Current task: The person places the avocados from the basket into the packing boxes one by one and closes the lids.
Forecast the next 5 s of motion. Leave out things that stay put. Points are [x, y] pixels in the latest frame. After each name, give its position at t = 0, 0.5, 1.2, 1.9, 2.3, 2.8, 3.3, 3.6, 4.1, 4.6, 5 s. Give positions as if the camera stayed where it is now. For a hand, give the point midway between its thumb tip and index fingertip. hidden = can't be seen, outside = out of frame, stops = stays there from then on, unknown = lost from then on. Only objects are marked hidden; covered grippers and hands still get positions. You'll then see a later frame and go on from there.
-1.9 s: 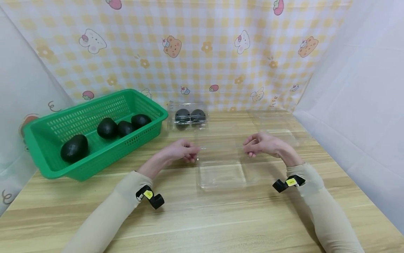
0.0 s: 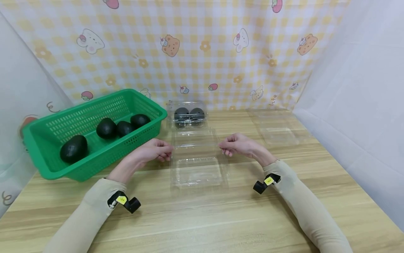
dark avocado: [125, 128] [125, 128] [125, 128] [125, 128] [125, 128] [125, 128] [125, 128] [125, 128] [128, 125] [133, 129] [133, 130]
left hand: [170, 151] [168, 150] [160, 133] [138, 116] [131, 114] [127, 110] [124, 114] [124, 119] [127, 124] [131, 127] [130, 127]

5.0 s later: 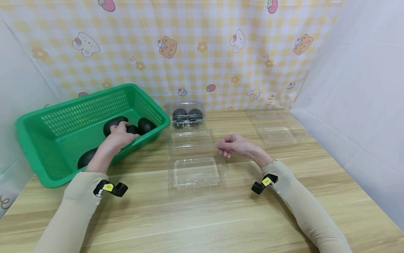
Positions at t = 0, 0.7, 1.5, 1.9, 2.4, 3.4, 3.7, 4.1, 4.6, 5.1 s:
dark avocado: [131, 131] [132, 130] [132, 130] [131, 130] [130, 126] [131, 118] [138, 116] [144, 116] [151, 119] [158, 124]

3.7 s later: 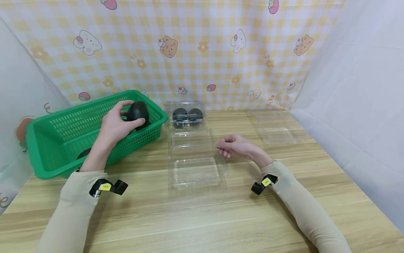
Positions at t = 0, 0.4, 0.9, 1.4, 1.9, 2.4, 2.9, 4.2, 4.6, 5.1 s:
dark avocado: [138, 115] [144, 114] [151, 117] [158, 122] [165, 132] [171, 140] [177, 149] [183, 165] stops
left hand: [135, 109] [141, 109] [149, 113] [156, 119] [164, 128] [171, 136] [177, 146] [185, 164] stops

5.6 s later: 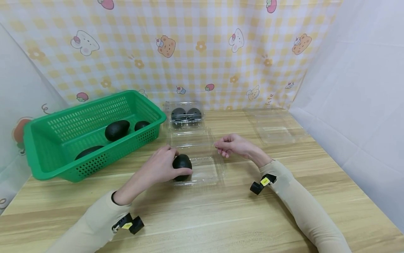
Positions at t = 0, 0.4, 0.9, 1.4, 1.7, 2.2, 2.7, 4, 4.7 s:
left hand: [183, 165] [183, 163] [182, 157] [178, 148] [172, 141] [156, 128] [145, 125] [119, 120] [104, 122]

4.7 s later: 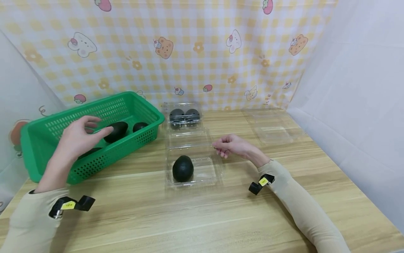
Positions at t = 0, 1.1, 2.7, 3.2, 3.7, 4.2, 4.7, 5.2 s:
dark avocado: [90, 153] [90, 153] hidden [88, 142] [91, 136] [97, 130] [105, 127] [113, 126]
left hand: [102, 123] [86, 140] unknown

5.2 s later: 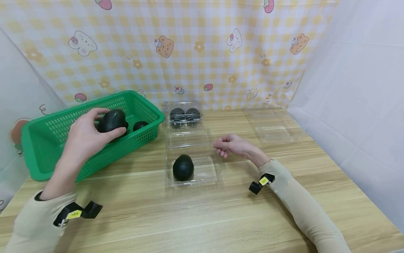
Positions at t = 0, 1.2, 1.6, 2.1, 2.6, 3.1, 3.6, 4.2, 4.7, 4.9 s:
dark avocado: [113, 124] [134, 125] [145, 127] [150, 129] [157, 132] [166, 135] [175, 139] [184, 143] [191, 147] [194, 147]
left hand: [114, 118] [136, 122] [146, 125] [152, 126] [159, 129] [167, 132] [177, 135] [186, 139] [194, 144] [196, 144]

